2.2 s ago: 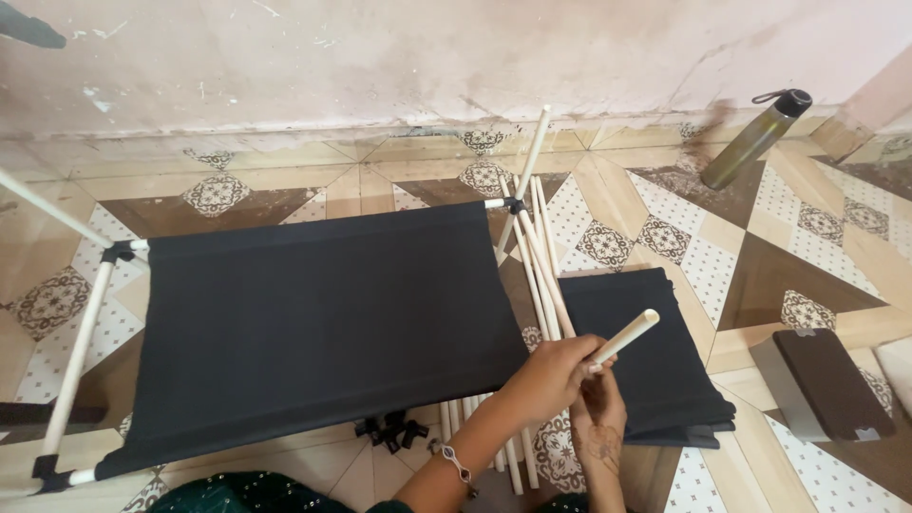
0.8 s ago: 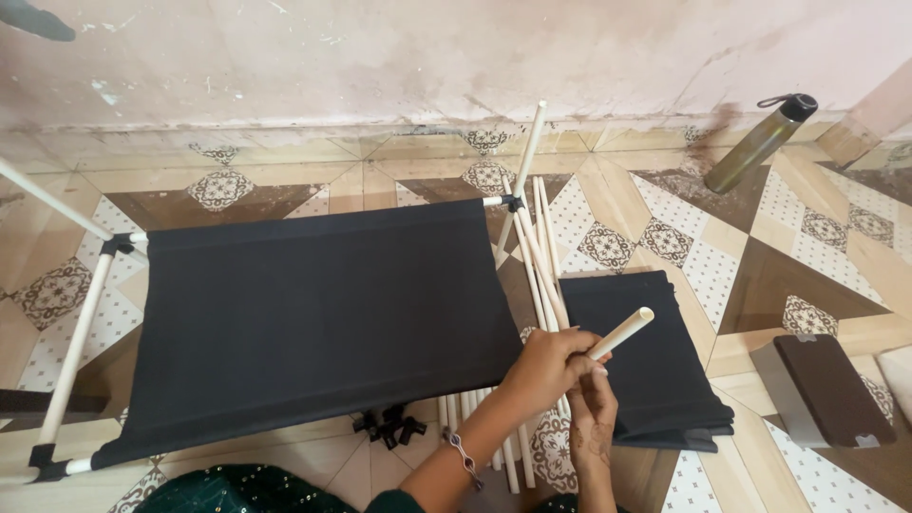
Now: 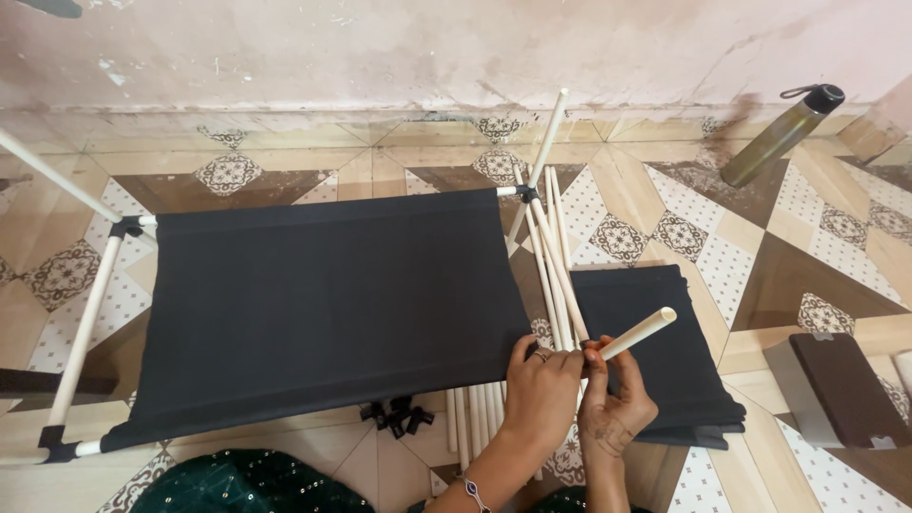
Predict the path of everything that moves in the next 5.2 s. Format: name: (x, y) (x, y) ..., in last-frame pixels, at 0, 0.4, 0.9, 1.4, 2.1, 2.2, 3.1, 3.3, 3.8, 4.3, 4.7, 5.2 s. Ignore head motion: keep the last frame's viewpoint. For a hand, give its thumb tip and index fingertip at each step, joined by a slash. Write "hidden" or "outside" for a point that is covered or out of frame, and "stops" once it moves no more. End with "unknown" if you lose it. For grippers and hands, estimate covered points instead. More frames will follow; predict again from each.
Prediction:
white plastic tube: (636, 333) (632, 328) (632, 332) (634, 334) (636, 337) (631, 335) (680, 334) (703, 358) (485, 449) (472, 432) hidden hidden
left hand: (575, 369)/(577, 365) (572, 368)/(574, 360) (572, 369)/(573, 363) (572, 369)/(573, 362) (576, 371)/(573, 366) (575, 370)/(573, 367) (578, 374)/(572, 367) (576, 374)/(574, 362) (436, 475)/(453, 458) (397, 460)/(399, 437) (365, 466)/(369, 451) outside
right hand: (592, 349)/(604, 337) (591, 349)/(616, 341) (590, 352)/(607, 337) (597, 353)/(606, 338) (593, 356)/(602, 336) (591, 356)/(604, 337) (621, 356)/(633, 340) (639, 364)/(646, 345) (504, 485)/(498, 455) (475, 454)/(484, 439) (442, 477)/(448, 440) (46, 466)/(57, 428)

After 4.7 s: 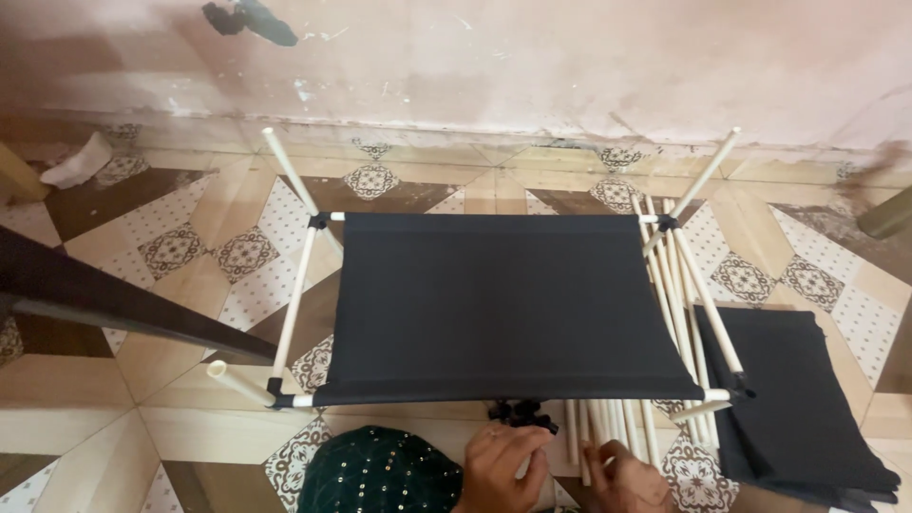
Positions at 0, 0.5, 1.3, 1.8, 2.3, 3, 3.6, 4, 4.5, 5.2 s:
black fabric rack with white tube frame: (504, 304) (504, 304) (509, 302) (507, 296) (520, 295) (484, 265) (501, 282) (501, 292) (499, 296) (517, 295)
white plastic tube: (242, 385) (242, 385) (274, 374) (281, 383) (301, 389) (295, 363) (278, 386) (271, 390) (269, 388) (262, 378)
left hand: (536, 450)/(541, 437) (249, 397)/(216, 410) (285, 394)/(275, 388) (273, 406)/(295, 379) (278, 376)/(280, 401) (296, 387)/(301, 386) (296, 387)/(282, 367) (293, 388)/(283, 370) (290, 388)/(278, 372) (297, 395)/(300, 386)
right hand: (574, 482)/(578, 448) (326, 393)/(333, 365) (257, 381)/(249, 368) (254, 403)/(266, 367) (258, 391)/(280, 383) (248, 385)/(273, 383) (358, 391)/(349, 370) (336, 392)/(326, 374) (314, 403)/(310, 373) (260, 383)/(260, 364)

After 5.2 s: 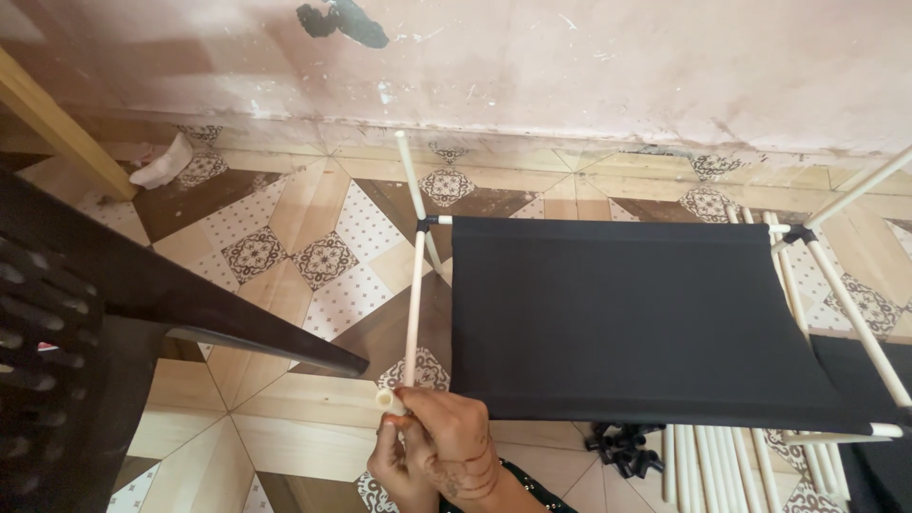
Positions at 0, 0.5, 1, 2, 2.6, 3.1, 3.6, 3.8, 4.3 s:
white plastic tube: (395, 405) (395, 405) (399, 409) (398, 402) (394, 413) (485, 397) (670, 489) (693, 481) (699, 472)
left hand: (407, 416)/(407, 406) (408, 422)/(403, 401) (412, 418)/(401, 396) (409, 418)/(396, 399) (409, 418)/(398, 395) (413, 410)/(396, 386) (635, 497)/(641, 478) outside/(688, 500) (671, 491)/(675, 478)
right hand: (401, 414)/(400, 393) (393, 420)/(401, 390) (407, 415)/(405, 410) (409, 416)/(390, 399) (401, 417)/(397, 406) (471, 420)/(455, 402) outside/(669, 494) outside/(695, 497) (711, 493)/(725, 479)

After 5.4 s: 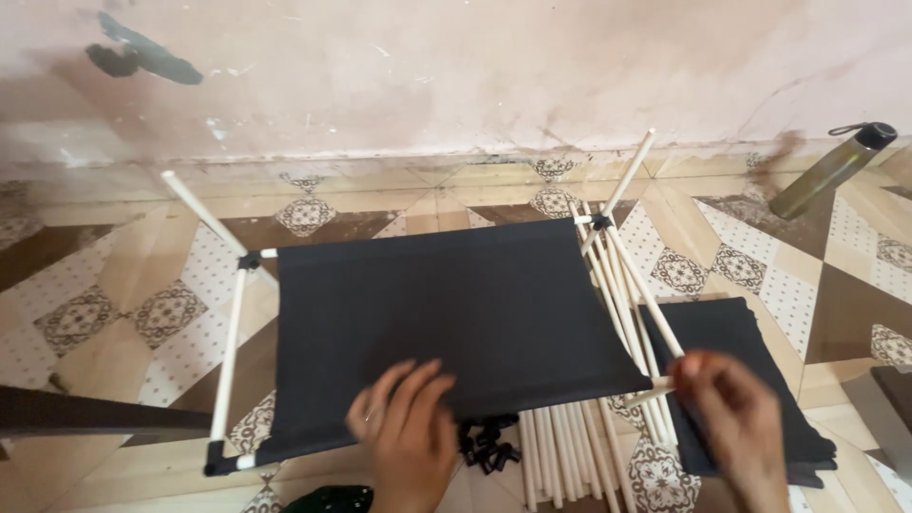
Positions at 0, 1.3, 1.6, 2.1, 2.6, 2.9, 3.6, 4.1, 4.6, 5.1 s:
black fabric rack with white tube frame: (442, 333) (427, 339) (427, 343) (425, 341) (426, 343) (423, 344) (427, 344) (423, 347) (423, 348) (444, 320)
white plastic tube: (630, 171) (640, 157) (636, 157) (639, 155) (635, 159) (636, 156) (639, 157) (634, 158) (655, 139) (734, 244)
left hand: (436, 411)/(443, 381) (598, 213)/(598, 218) (598, 212)/(597, 217) (597, 211)/(596, 214) (597, 212)/(595, 217) (596, 210)/(597, 212) (595, 212)/(593, 217) (596, 211)/(594, 217) (595, 209)/(594, 217) (646, 297)/(660, 266)
right hand: (694, 369)/(684, 378) (611, 186)/(618, 186) (613, 192)/(613, 187) (614, 184)/(627, 182) (617, 189)/(611, 180) (612, 181)/(620, 178) (606, 182)/(622, 183) (610, 189)/(609, 178) (623, 173)/(624, 160) (671, 307)/(670, 277)

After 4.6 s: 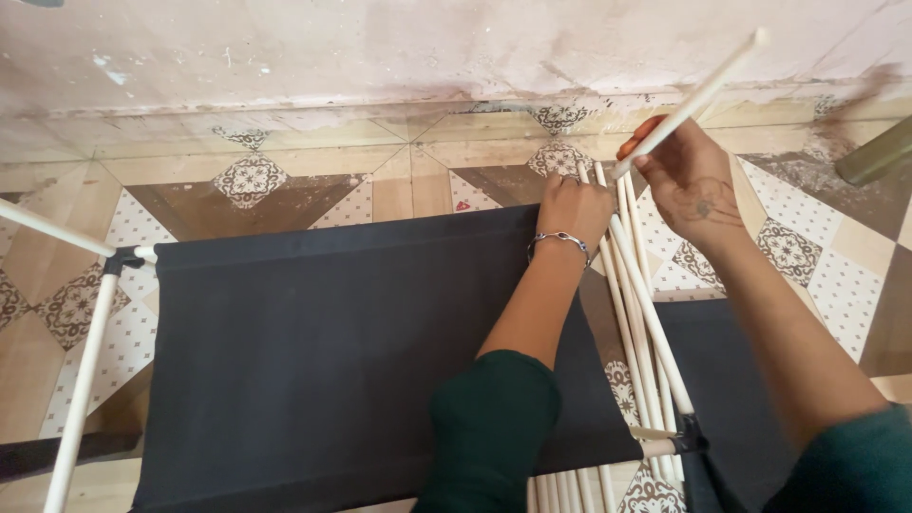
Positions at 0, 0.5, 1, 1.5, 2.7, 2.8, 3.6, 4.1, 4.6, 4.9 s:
black fabric rack with white tube frame: (376, 363) (369, 368) (369, 368) (369, 368) (421, 346) (416, 342) (413, 346) (412, 342) (415, 344) (399, 367)
white plastic tube: (690, 104) (816, 332) outside outside hidden hidden hidden hidden hidden hidden
white plastic tube: (48, 228) (48, 228) (48, 228) (48, 228) (6, 213) (5, 207) (28, 211) (27, 214) (42, 205) (29, 204)
left hand: (594, 199)/(594, 209) (643, 420)/(673, 370) outside outside (106, 271)/(101, 261) (96, 266)/(95, 249) (108, 263)/(114, 272) (109, 262)/(108, 263) (117, 266)/(102, 262) (103, 263)/(106, 262)
right hand: (635, 156)/(636, 136) (687, 418)/(691, 366) outside outside outside outside (11, 246)/(10, 234) (28, 244)/(17, 239) outside/(33, 240) outside/(29, 235)

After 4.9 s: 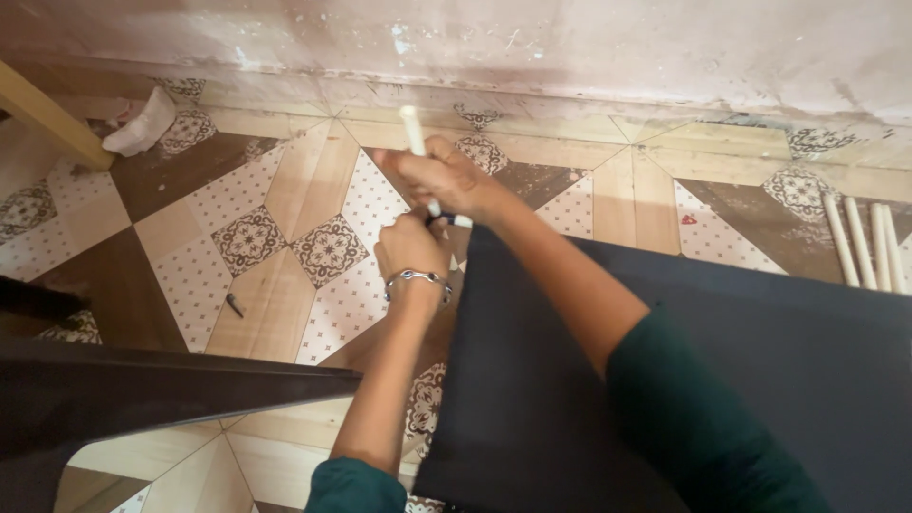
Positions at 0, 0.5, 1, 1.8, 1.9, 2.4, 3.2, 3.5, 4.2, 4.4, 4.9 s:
black fabric rack with white tube frame: (691, 385) (673, 383) (679, 361) (721, 391) (721, 391) (721, 391) (752, 420) (744, 410) (754, 417) (754, 418) (740, 414)
white plastic tube: (420, 158) (420, 167) (429, 173) outside outside outside outside stops
left hand: (437, 222)/(431, 220) (436, 220)/(428, 220) (433, 219)/(423, 222) (576, 405)/(572, 368) outside outside outside outside outside outside outside
right hand: (381, 161)/(407, 187) (420, 187)/(394, 181) (426, 193)/(425, 191) outside outside outside outside outside outside outside outside

